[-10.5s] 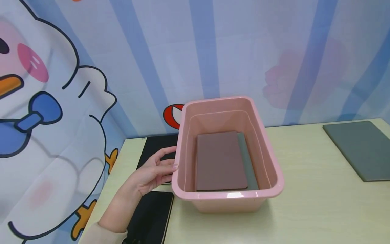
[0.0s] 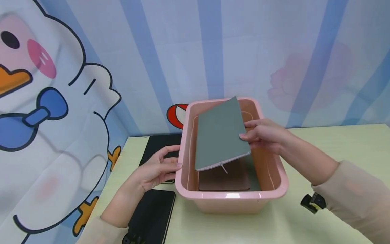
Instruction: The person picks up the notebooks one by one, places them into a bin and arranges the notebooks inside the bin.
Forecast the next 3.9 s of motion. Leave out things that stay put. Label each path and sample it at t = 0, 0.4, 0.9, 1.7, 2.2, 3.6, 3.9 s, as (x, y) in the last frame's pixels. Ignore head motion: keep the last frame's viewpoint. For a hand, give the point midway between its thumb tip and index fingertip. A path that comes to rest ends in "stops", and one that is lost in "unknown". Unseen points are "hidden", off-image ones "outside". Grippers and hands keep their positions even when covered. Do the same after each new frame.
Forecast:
gray-green notebook: (220, 135) (215, 141) (215, 146) (215, 153) (215, 154) (221, 161) (221, 161)
right hand: (236, 130) (230, 134) (228, 139) (228, 146) (228, 147) (229, 142) (238, 134)

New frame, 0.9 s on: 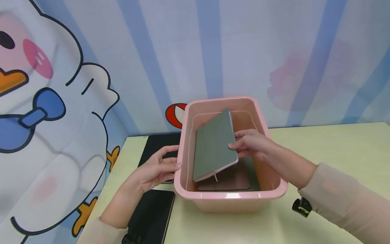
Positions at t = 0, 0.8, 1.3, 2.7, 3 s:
gray-green notebook: (214, 146) (214, 152) (214, 153) (220, 161) (220, 161)
right hand: (227, 139) (227, 146) (227, 147) (229, 141) (237, 134)

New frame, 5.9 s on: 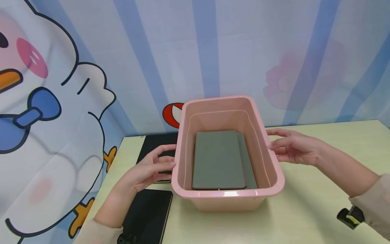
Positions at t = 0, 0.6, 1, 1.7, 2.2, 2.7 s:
left hand: (178, 152) (168, 151) (161, 152) (148, 157) (141, 160) unknown

